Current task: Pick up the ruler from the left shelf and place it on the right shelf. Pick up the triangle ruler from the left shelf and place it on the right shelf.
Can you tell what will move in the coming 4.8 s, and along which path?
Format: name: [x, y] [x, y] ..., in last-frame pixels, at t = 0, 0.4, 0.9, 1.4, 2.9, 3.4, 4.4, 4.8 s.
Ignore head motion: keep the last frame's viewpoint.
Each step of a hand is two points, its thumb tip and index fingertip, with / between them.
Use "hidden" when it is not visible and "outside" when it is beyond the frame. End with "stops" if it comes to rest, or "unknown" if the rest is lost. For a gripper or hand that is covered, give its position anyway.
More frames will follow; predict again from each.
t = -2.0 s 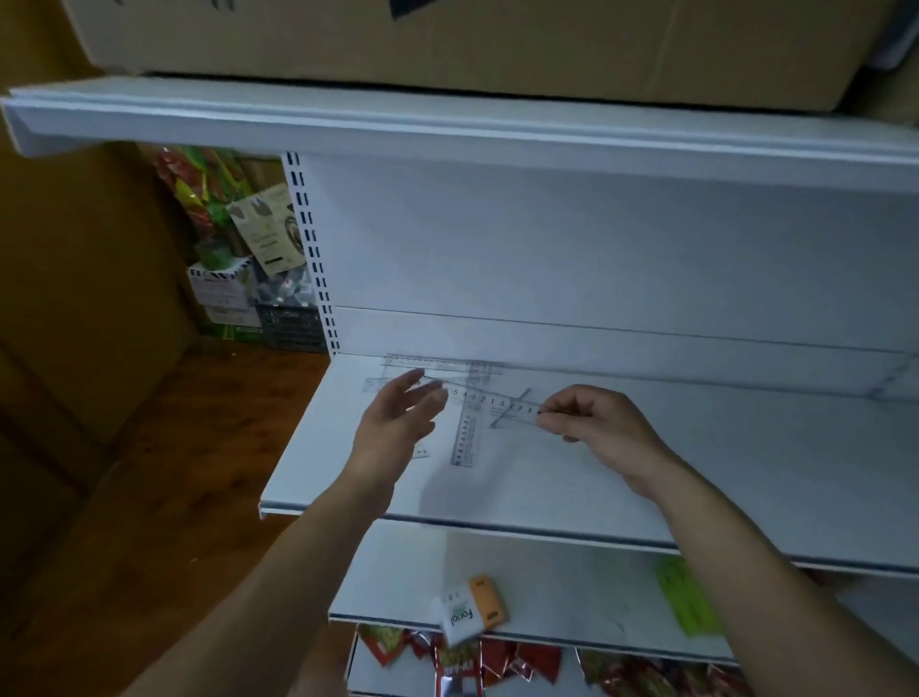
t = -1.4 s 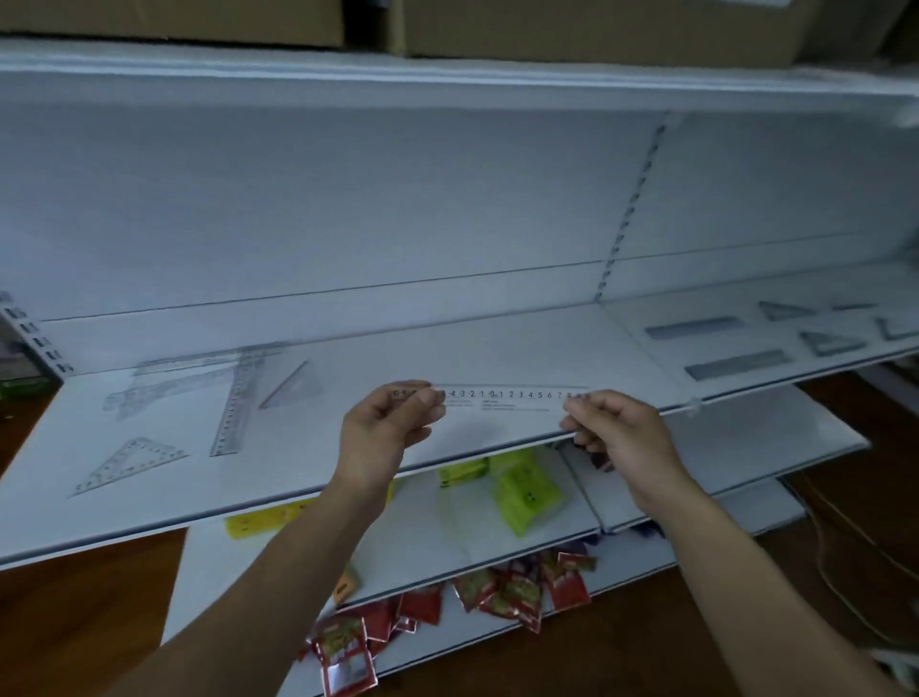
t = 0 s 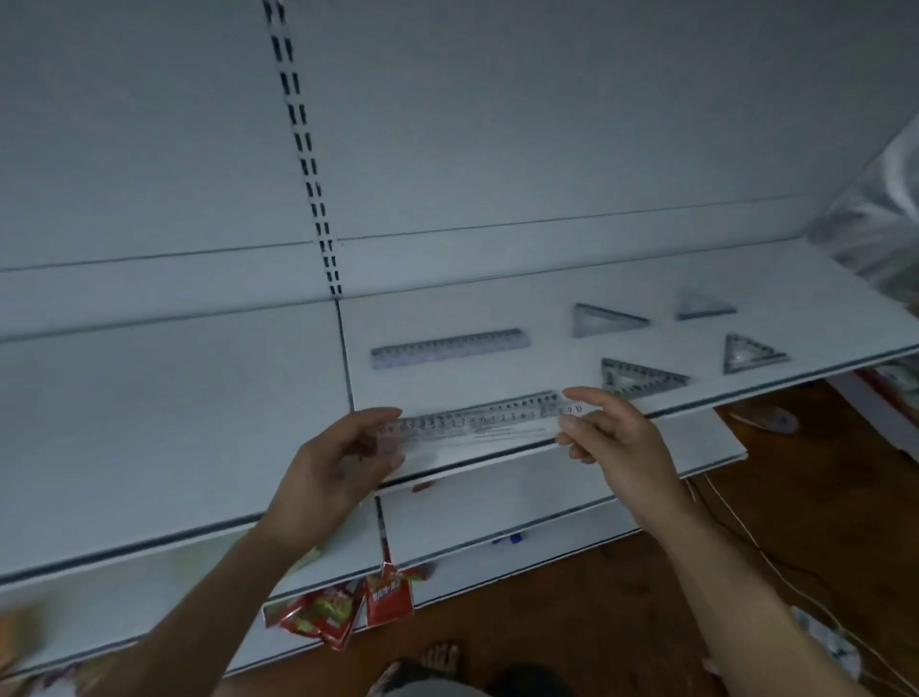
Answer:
wide clear ruler with black markings: [481, 424] [472, 417] [475, 418] [476, 417] [457, 420] stops
left hand: [402, 459]/[401, 416] [404, 450]/[395, 416] [410, 451]/[399, 412] [406, 444]/[402, 413] [301, 489]/[280, 464] outside outside outside
right hand: [563, 419]/[562, 391] [558, 408]/[546, 384] [551, 421]/[543, 394] [550, 415]/[538, 388] [402, 391]/[389, 372] outside outside outside

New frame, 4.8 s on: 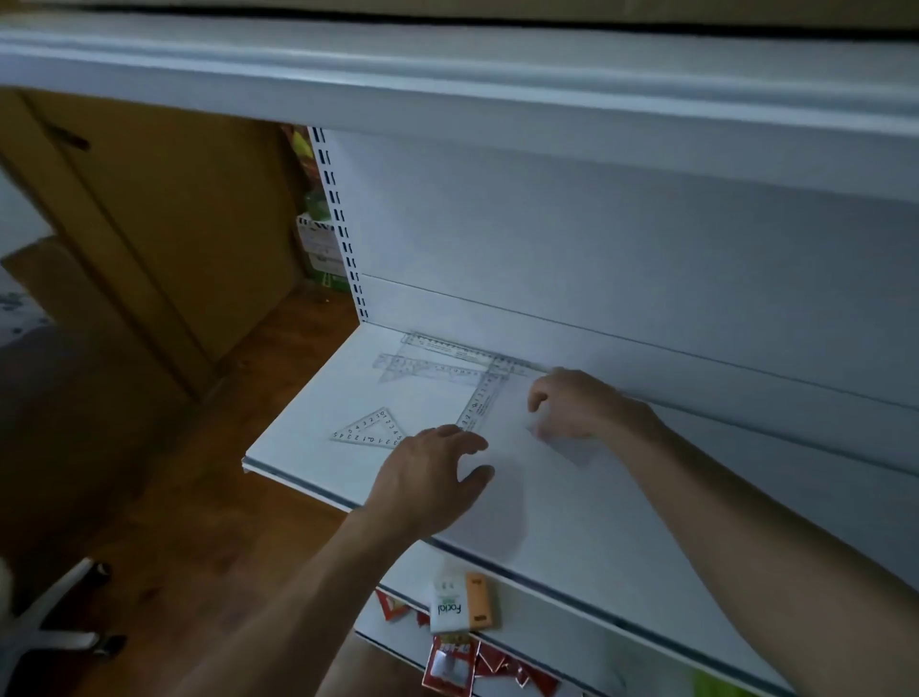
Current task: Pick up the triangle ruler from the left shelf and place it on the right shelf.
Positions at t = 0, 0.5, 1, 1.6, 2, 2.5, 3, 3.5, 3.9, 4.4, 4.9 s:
faintly marked clear triangle ruler: [567, 440] [538, 479] [505, 580] [624, 530] outside hidden hidden outside outside outside outside
left hand: [495, 461]/[491, 434] [504, 462]/[504, 438] [481, 494]/[487, 471] [581, 557]/[600, 544] outside outside unknown
right hand: [532, 426]/[532, 409] [524, 536]/[541, 452] [514, 591]/[500, 557] [629, 550]/[630, 538] outside unknown

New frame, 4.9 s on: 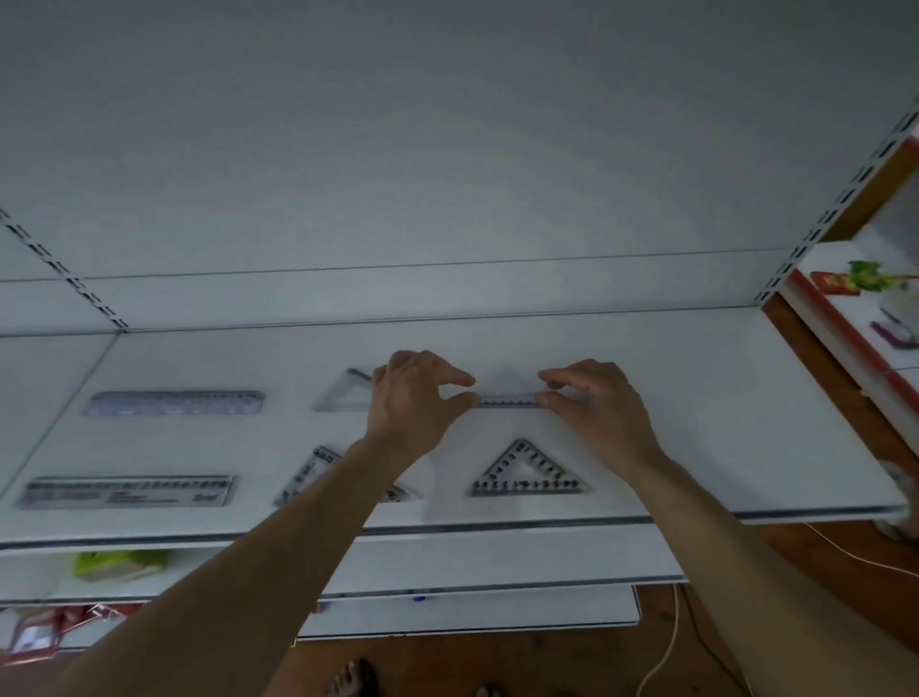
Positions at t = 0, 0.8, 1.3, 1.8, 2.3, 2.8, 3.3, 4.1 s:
left hand: [478, 385]/[470, 374] [478, 392]/[467, 381] [443, 392]/[434, 366] [51, 543]/[54, 496] outside outside outside outside
right hand: [537, 392]/[535, 375] [541, 399]/[536, 389] [526, 378]/[520, 364] [172, 415]/[187, 388] outside outside outside outside

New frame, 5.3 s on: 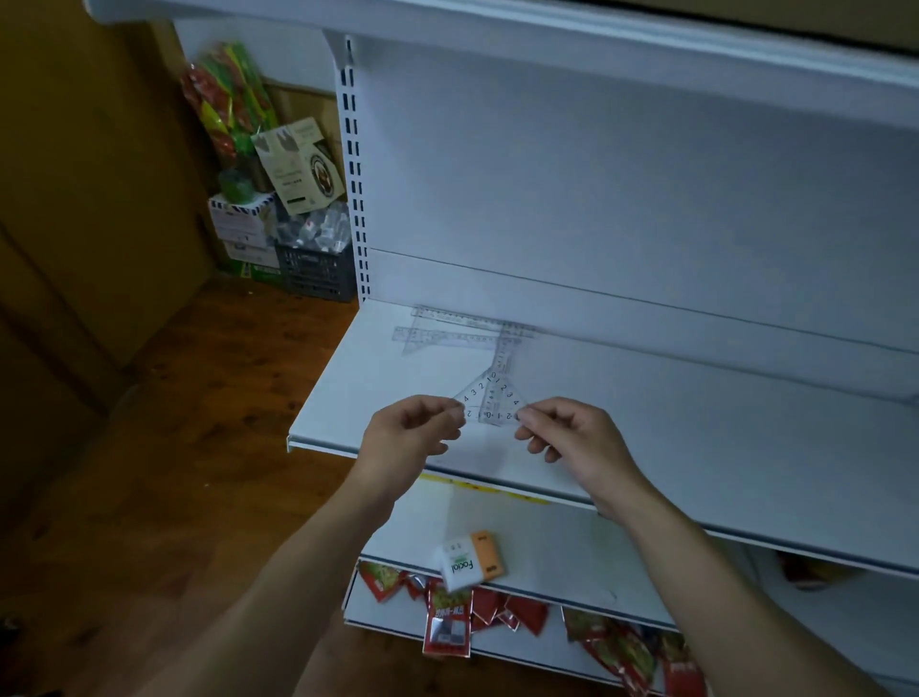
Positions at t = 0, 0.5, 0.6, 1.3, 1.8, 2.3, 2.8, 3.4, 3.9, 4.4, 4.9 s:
clear triangle ruler with black numbers: [490, 401] [791, 475] [903, 511] outside outside outside outside outside outside outside outside
left hand: [457, 408]/[461, 407] [782, 487]/[782, 494] [897, 528]/[900, 535] outside outside outside outside outside outside outside outside
right hand: [523, 414]/[516, 421] [855, 505]/[845, 515] outside outside outside outside outside outside outside outside outside

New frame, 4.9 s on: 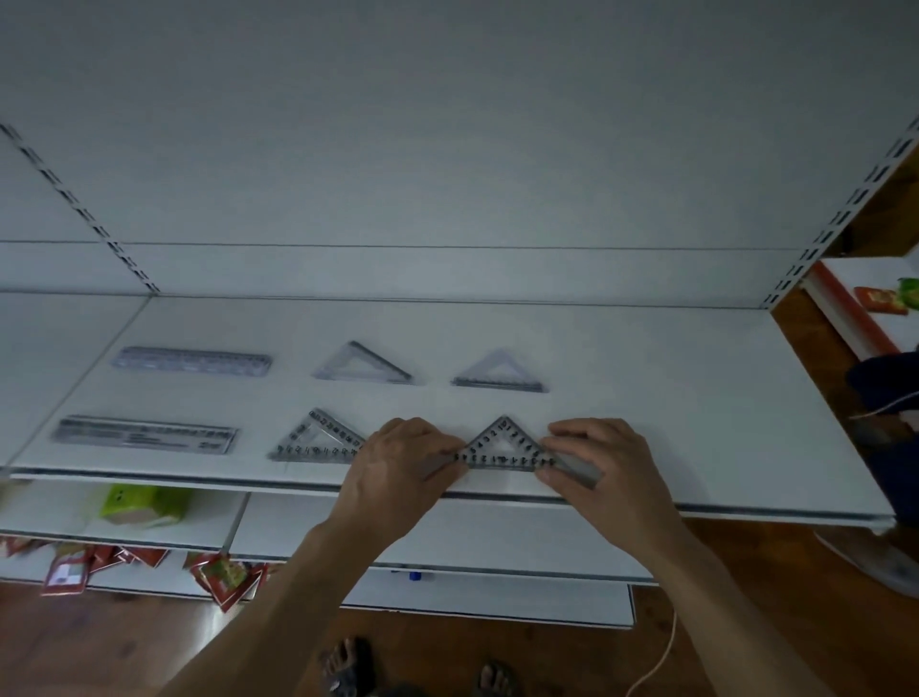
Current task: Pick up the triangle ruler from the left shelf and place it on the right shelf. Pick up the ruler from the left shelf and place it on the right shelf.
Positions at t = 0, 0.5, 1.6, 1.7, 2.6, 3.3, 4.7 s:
left hand: [465, 458]/[460, 454] [389, 461]/[389, 428] outside outside outside outside outside
right hand: [537, 468]/[539, 443] [496, 429]/[491, 407] outside outside outside outside outside

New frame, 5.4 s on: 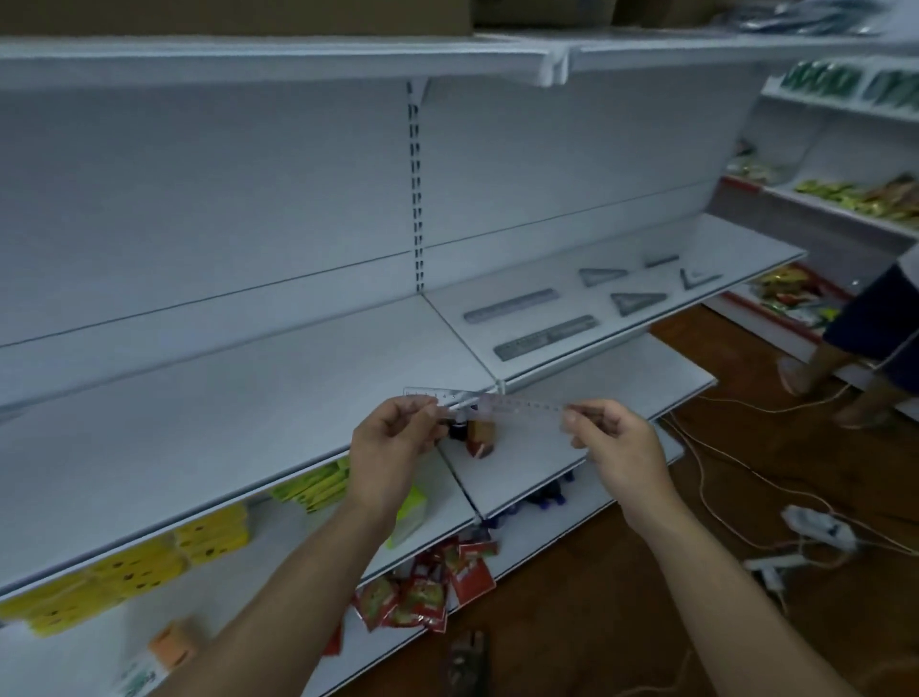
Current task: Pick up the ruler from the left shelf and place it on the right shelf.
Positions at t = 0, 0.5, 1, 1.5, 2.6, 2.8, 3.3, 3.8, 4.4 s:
narrow clear ruler with fine markings: [485, 402] [593, 298] [565, 276] [543, 270] [512, 304] [513, 303] [514, 303] [515, 302] [515, 293]
left hand: [433, 411]/[437, 408] [550, 306]/[548, 303] [531, 291]/[526, 263] [517, 290]/[505, 272] [479, 318]/[468, 303] [483, 319]/[472, 303] [484, 315]/[478, 305] [482, 318]/[476, 306] [486, 334]/[462, 328]
right hand: [567, 411]/[563, 408] [650, 299]/[648, 297] [613, 269]/[611, 268] [583, 261]/[578, 245] [553, 293]/[542, 287] [551, 294]/[538, 285] [551, 295]/[539, 288] [551, 295]/[537, 287] [505, 293]/[493, 293]

